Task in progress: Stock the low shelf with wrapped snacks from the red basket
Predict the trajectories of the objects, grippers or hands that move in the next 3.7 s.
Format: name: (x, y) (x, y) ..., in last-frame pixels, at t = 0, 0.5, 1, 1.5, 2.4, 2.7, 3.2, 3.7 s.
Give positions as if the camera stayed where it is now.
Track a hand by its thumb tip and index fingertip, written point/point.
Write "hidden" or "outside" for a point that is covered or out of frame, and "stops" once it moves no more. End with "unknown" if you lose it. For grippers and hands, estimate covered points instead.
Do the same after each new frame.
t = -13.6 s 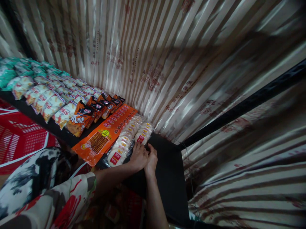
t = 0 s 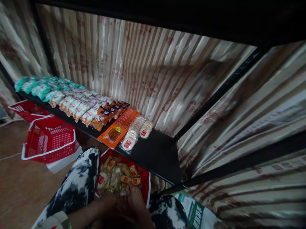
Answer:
round white rice cracker packet with red label: hidden hidden (123, 197) (129, 193) (134, 184) (141, 175) (152, 154) (155, 145)
left hand: (116, 215)/(119, 194) (120, 216)/(118, 211) unknown
right hand: (129, 188)/(125, 190) (129, 193)/(126, 195) (130, 186)/(127, 189) (132, 182)/(129, 185) (138, 184)/(137, 175) (142, 182)/(139, 173) (156, 156)/(151, 155) (158, 146)/(156, 151)

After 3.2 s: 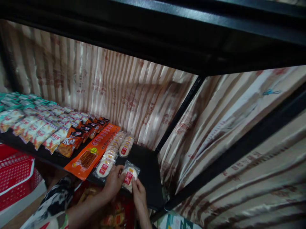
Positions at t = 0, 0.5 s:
round white rice cracker packet with red label: (129, 176) (134, 164)
left hand: (124, 173)/(125, 170) (129, 163)/(130, 158)
right hand: (133, 178)/(128, 178) (136, 165)/(135, 170)

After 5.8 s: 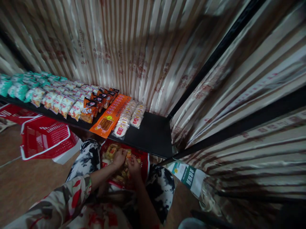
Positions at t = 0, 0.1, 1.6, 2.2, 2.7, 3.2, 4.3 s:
small yellow wrapped snack: (128, 155) (129, 156) (158, 129) (162, 120) (166, 116) (168, 115) (168, 115)
left hand: (126, 151)/(127, 152) (127, 151)/(127, 153) (155, 130)/(155, 128) (159, 123)/(159, 120) (163, 118)/(164, 116) unknown
right hand: (128, 159)/(128, 155) (127, 160)/(129, 155) (156, 133)/(159, 129) (161, 126)/(163, 124) (163, 125)/(165, 120) stops

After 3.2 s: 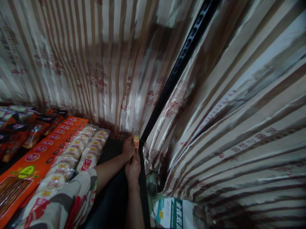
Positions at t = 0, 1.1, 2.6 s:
right hand: (130, 157)/(133, 149) (130, 157)/(132, 149) (122, 173)/(122, 164)

